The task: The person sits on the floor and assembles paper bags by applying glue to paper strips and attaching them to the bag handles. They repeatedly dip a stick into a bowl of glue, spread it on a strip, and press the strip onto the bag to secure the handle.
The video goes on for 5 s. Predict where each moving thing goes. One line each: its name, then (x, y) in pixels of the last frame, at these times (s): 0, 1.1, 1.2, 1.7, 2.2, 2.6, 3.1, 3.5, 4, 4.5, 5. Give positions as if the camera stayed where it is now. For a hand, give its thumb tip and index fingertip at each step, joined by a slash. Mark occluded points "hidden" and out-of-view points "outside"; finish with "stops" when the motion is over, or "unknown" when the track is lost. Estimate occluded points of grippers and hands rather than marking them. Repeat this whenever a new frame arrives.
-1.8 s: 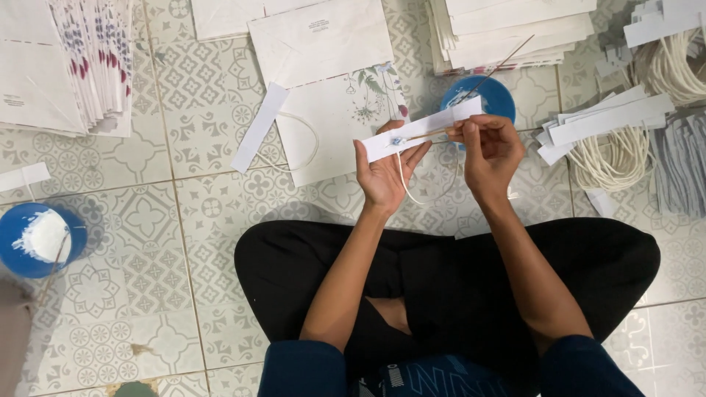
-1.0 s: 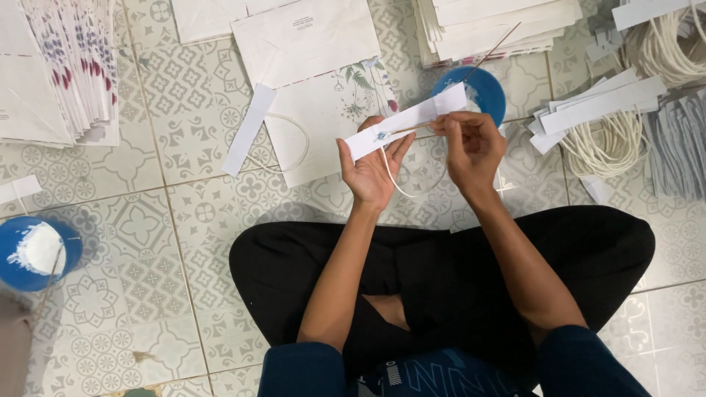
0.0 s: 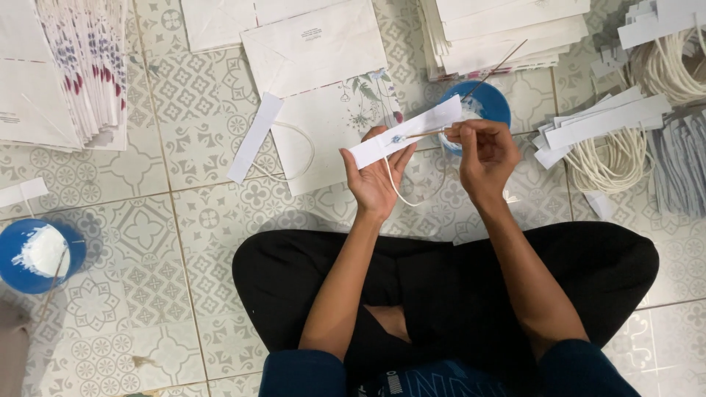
white paper strip with cord handle: (406, 132) (411, 135) (409, 134) (407, 134) (429, 158) (403, 147) (379, 138) (382, 115) (467, 87) (430, 104) (440, 98)
thin wooden glue stick: (437, 131) (420, 139) (431, 134) (434, 137) (505, 110) (506, 119) (507, 144) stops
left hand: (336, 148)/(379, 128) (338, 149)/(384, 127) (336, 148)/(381, 126) (332, 149)/(377, 128) (334, 149)/(368, 131) (342, 169)/(388, 160) (353, 173)/(358, 152) (358, 170)/(355, 146) (337, 183)/(326, 152) (348, 185)/(332, 164) (334, 168)/(325, 176)
right hand: (466, 124)/(465, 125) (445, 128)/(447, 130) (461, 125)/(461, 127) (462, 127)/(466, 129) (540, 106)/(537, 110) (535, 114)/(540, 113) (520, 121)/(540, 127) (409, 151)/(391, 149) (468, 129)/(447, 130) (446, 149)/(427, 147) (452, 143)/(432, 141)

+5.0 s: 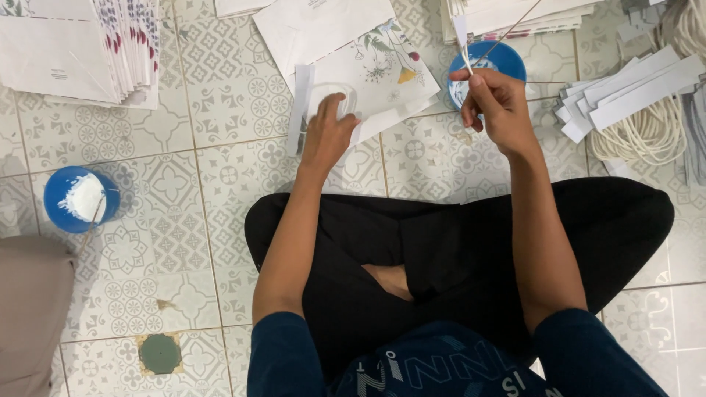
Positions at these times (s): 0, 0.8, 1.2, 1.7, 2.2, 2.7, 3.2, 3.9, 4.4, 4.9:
white paper strip with cord handle: (460, 30) (372, 146) (368, 156) (388, 123) (381, 134) (381, 132) (383, 132) (382, 134) (386, 139) (389, 132)
white floral paper bag: (347, 53) (351, 60) (345, 61) (348, 58) (356, 59) (354, 60) (356, 62) (355, 65) (355, 63) (350, 60)
left hand: (355, 120)/(346, 128) (356, 105)/(348, 113) (356, 107)/(350, 115) (363, 112)/(355, 121) (372, 124)/(365, 133) (371, 125)/(364, 134) (372, 127)/(365, 135) (373, 130)/(366, 138) (367, 135)/(369, 134) (364, 142)/(363, 127)
right hand: (471, 77)/(452, 79) (392, 179)/(406, 199) (390, 183)/(402, 202) (400, 153)/(399, 157) (382, 162)/(386, 153) (396, 174)/(395, 169) (393, 175)/(394, 171) (394, 175)/(391, 168) (388, 168)/(391, 157) (371, 164)/(370, 137)

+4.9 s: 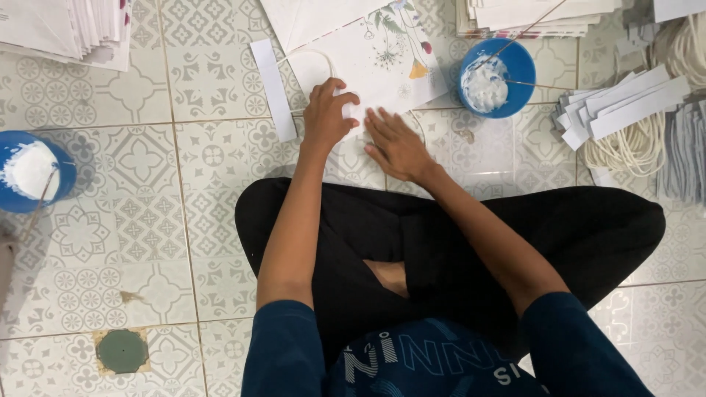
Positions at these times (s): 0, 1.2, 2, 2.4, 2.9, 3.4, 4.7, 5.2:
left hand: (354, 123)/(355, 107) (354, 116)/(354, 104) (353, 117)/(356, 104) (354, 117)/(357, 105) (357, 116)/(358, 105) (357, 117)/(368, 95) (384, 118)/(390, 107) (372, 120)/(388, 109)
right hand: (364, 147)/(363, 119) (359, 138)/(362, 114) (361, 136)/(368, 111) (375, 125)/(385, 101) (400, 101)/(403, 90) (402, 109)/(407, 90) (385, 119)/(394, 91) (381, 124)/(390, 99)

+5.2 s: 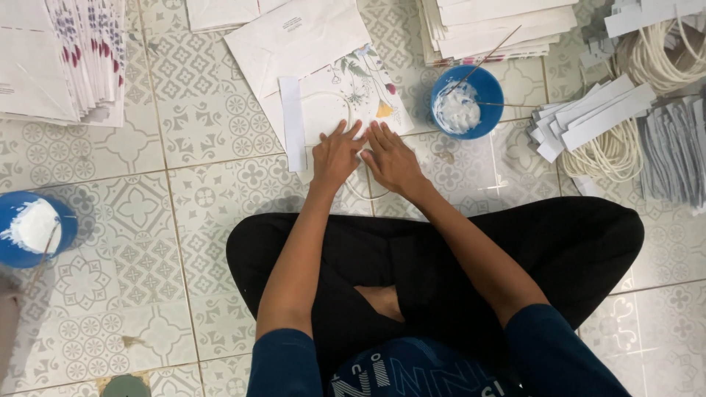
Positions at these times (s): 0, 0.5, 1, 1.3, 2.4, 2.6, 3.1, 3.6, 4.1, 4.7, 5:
white paper strip with cord handle: (292, 124) (292, 124) (292, 124) (292, 124) (292, 124) (292, 124) (292, 124) (185, 178) (375, 196) (383, 296) (388, 256)
thin wooden glue stick: (503, 105) (503, 105) (503, 105) (503, 105) (503, 105) (503, 105) (503, 105) (503, 105) (503, 105) (503, 105) (485, 96)
left hand: (355, 150)/(368, 138) (358, 145)/(365, 134) (340, 143)/(339, 129) (319, 151)/(317, 131) (297, 143)/(314, 126) (310, 148)/(318, 126) (315, 141)/(305, 115) (288, 133)/(295, 113) (390, 153)/(397, 156) (298, 128)/(310, 120) (313, 135)/(306, 116)
right hand: (361, 153)/(368, 129) (358, 157)/(372, 131) (365, 146)/(388, 118) (348, 156)/(349, 131) (336, 154)/(337, 133) (314, 170)/(310, 150) (359, 130)/(363, 110) (357, 131)/(361, 117) (388, 100)/(384, 101) (387, 140)/(378, 154) (494, 83)/(494, 68)

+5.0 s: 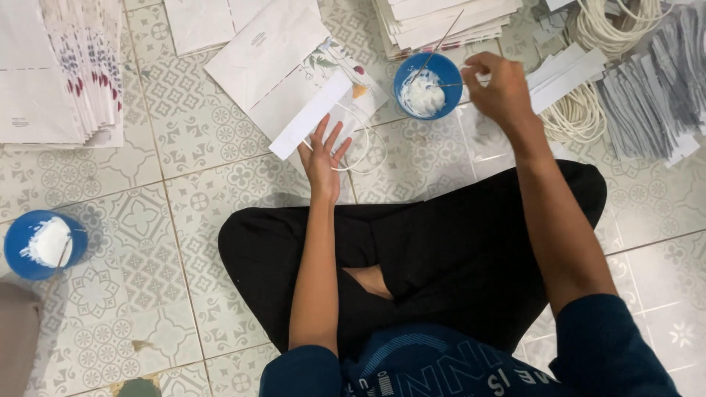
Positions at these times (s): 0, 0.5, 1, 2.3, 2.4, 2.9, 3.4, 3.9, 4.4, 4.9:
white paper strip with cord handle: (311, 115) (351, 107) (355, 108) (356, 104) (356, 104) (356, 106) (359, 107) (363, 105) stops
thin wooden glue stick: (461, 85) (464, 91) (464, 81) (468, 89) (472, 83) (478, 88) (435, 92) (398, 109) (400, 111) (408, 105)
left hand: (312, 135)/(306, 120) (345, 127)/(355, 122) (350, 129)/(363, 126) (345, 126)/(356, 117) (345, 125)/(356, 117) (343, 126)/(354, 116) (352, 127)/(355, 112) (357, 129)/(361, 112) stops
right hand: (470, 74)/(468, 61) (477, 94)/(470, 85) (473, 84)/(466, 79) (486, 90)/(479, 87) (487, 86)/(481, 82) (495, 88)/(495, 91) (447, 97)/(445, 96) (414, 110)/(414, 107) (414, 111)/(410, 109) (421, 106)/(418, 106)

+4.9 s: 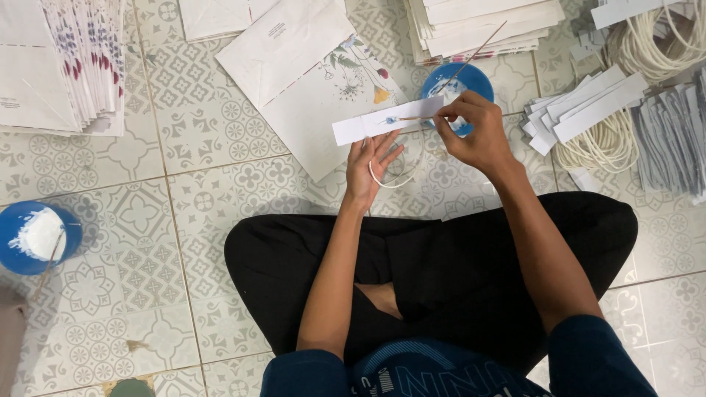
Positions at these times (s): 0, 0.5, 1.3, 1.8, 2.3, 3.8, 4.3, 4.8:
thin wooden glue stick: (428, 117) (418, 123) (433, 116) (431, 117) (435, 113) (468, 103) (438, 113) (460, 103)
right hand: (440, 118)/(437, 118) (431, 124)/(428, 123) (444, 117)/(443, 118) (443, 116)/(440, 119) (446, 116)/(444, 115) (482, 106)/(480, 104) (450, 115)/(449, 113) (470, 105)/(468, 105)

